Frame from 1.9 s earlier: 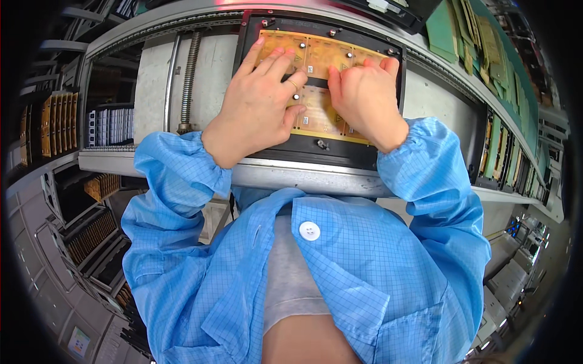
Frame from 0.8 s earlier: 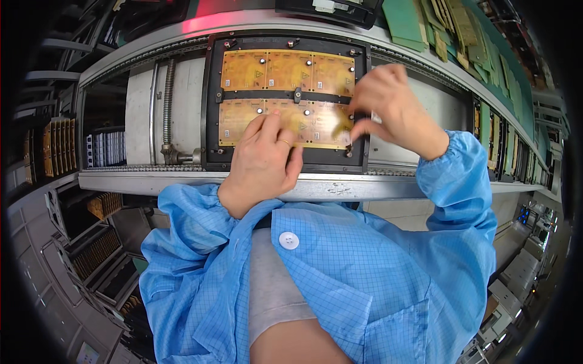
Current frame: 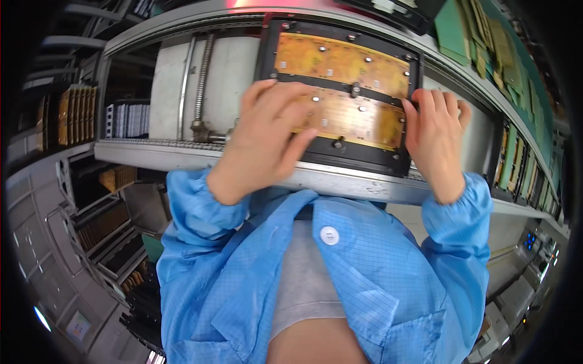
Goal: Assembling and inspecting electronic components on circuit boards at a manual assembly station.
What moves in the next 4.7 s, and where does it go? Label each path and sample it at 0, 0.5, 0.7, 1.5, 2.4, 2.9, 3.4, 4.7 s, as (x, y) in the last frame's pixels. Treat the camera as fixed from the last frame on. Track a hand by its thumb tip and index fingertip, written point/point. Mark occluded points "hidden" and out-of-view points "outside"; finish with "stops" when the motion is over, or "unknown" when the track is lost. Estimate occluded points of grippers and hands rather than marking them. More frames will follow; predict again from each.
left hand: (311, 134)/(311, 110) (264, 134)/(270, 126) (269, 130)/(278, 124) (279, 33)/(291, 29) (323, 78)/(323, 47) (325, 79)/(322, 53) (329, 75)/(329, 51) outside
right hand: (411, 104)/(415, 102) (403, 149)/(375, 120) (398, 152)/(375, 123) (410, 59)/(413, 56) (357, 44)/(370, 38) (356, 41)/(366, 35) outside (398, 63)/(386, 54)

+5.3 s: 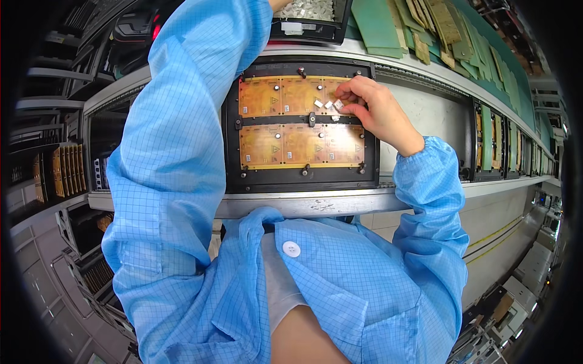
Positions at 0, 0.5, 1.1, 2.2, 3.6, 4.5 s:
small white connector: hidden (258, 73) (295, 73) (296, 76) (301, 80) (301, 80)
small white connector: (341, 100) (366, 81) (397, 81) (405, 84) (341, 82) (341, 82)
small white connector: (318, 104) (318, 104) (318, 104) (318, 104) (303, 115) (303, 127)
small white connector: (337, 106) (337, 106) (337, 106) (337, 106) (335, 105) (370, 113)
left hand: outside (254, 75)/(268, 69) (288, 73)/(291, 68) (287, 84)/(295, 78) (287, 121)/(297, 113) (302, 120)/(303, 111)
right hand: (344, 107)/(340, 95) (373, 86)/(366, 78) (403, 79)/(390, 74) (413, 83)/(399, 73) (341, 104)/(336, 95) (372, 115)/(368, 104)

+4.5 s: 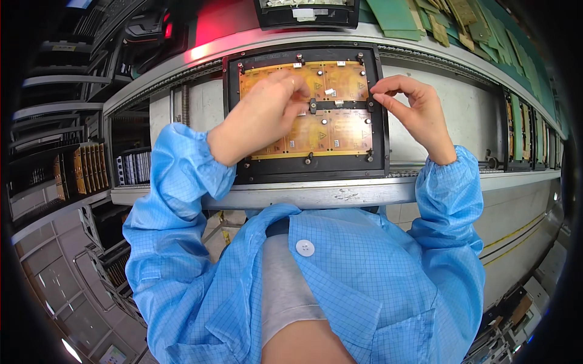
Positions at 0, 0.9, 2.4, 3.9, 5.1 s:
wide green cover plate: (394, 13) (394, 13) (394, 13) outside (305, 95)
small white connector: (330, 92) (271, 83) hidden hidden hidden
small white connector: (373, 94) (342, 109) (347, 111) (347, 111) hidden
left hand: (303, 107)/(305, 98) (266, 87)/(275, 76) (258, 125)/(270, 111) (224, 121)/(242, 109) (232, 125)/(253, 105)
right hand: (379, 97)/(373, 86) (355, 111)/(353, 109) (339, 82)/(332, 73) (334, 18)/(366, 4) (293, 141)/(312, 121)

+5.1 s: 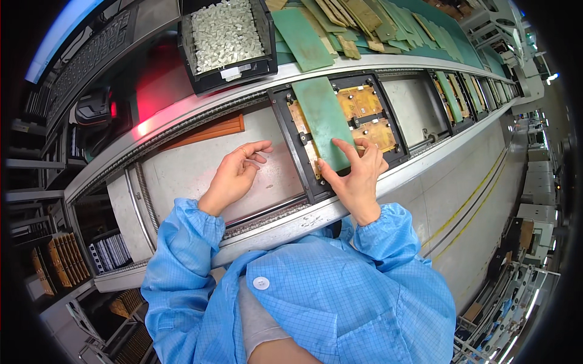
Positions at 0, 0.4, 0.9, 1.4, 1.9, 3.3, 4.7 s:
black carrier tray loaded with circuit boards: (339, 129) (339, 129) (339, 129) (339, 129) (339, 129) (339, 129) (404, 94)
wide green cover plate: (325, 122) (326, 126) (321, 124) (444, 99) stops
narrow olive-green cover plate: hidden hidden hidden hidden (327, 19) (372, 98) (434, 90)
left hand: (250, 169)/(269, 144) (248, 169)/(266, 145) (239, 167)/(257, 146) (240, 167)/(258, 147) (237, 163)/(253, 148) (423, 307)/(432, 294) outside
right hand: (323, 164)/(337, 142) (356, 146)/(362, 137) (327, 164)/(349, 140) (352, 129)/(366, 110) (327, 28)/(344, 25) (378, 126)/(385, 108) (354, 148)/(355, 144)

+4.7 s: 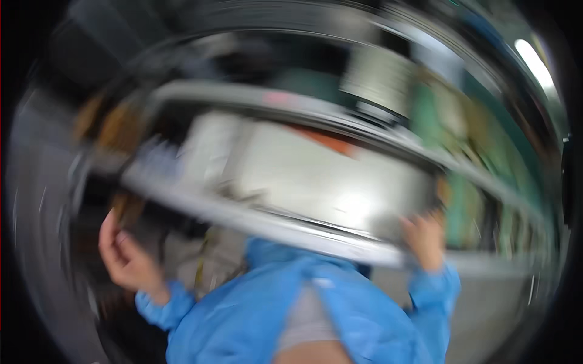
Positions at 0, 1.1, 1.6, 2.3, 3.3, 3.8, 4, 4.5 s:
black carrier tray loaded with circuit boards: (469, 214) hidden (496, 240) stops
black carrier tray with latches: hidden (122, 341) (322, 109) (387, 132) (380, 177) (386, 197) (377, 189) (379, 198)
left hand: (118, 233)/(111, 215) outside (234, 172)/(183, 156) (287, 120)/(282, 85) (187, 139)/(266, 138) (310, 141)/(326, 168) (314, 140)/(322, 165) (122, 95)/(107, 79)
right hand: (407, 229)/(409, 226) (373, 235)/(355, 212) (378, 167)/(380, 112) (448, 168)/(446, 108) (458, 205)/(440, 169) (441, 191)/(419, 185) (431, 181)/(412, 177) (437, 179)/(411, 176)

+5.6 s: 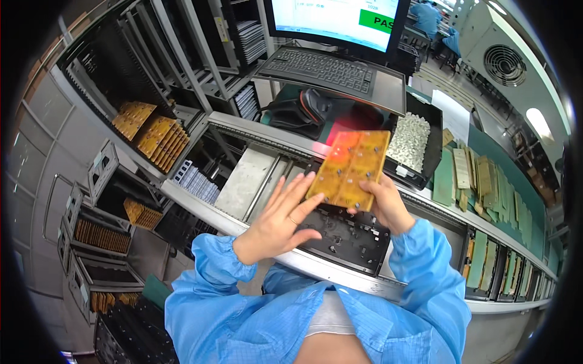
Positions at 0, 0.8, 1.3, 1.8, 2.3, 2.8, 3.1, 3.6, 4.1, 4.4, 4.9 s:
yellow circuit board strip: (364, 170) (364, 171) (355, 138) (369, 187) (349, 201) (357, 200) (361, 203) stops
yellow circuit board strip: (333, 167) (319, 177) (310, 142) (213, 184) (216, 192) (243, 190) (306, 215) (352, 227) (351, 236) stops
left hand: (317, 237)/(322, 195) (333, 189)/(316, 166) (332, 151)/(311, 137) (216, 176)/(195, 169) (218, 184)/(200, 177) (248, 182)/(226, 170) (313, 222)/(292, 195) (230, 202)/(227, 188) (336, 252)/(337, 217) (334, 256)/(338, 223) (345, 214)/(354, 212)
right hand: (362, 181)/(355, 168) (356, 195)/(364, 166) (352, 158)/(363, 150) (376, 185)/(377, 171) (360, 203)/(359, 185) (355, 227)/(356, 208) (335, 238)/(336, 208) (372, 231)/(364, 213) (371, 261)/(370, 241) (366, 267)/(367, 247) (370, 227)/(376, 219)

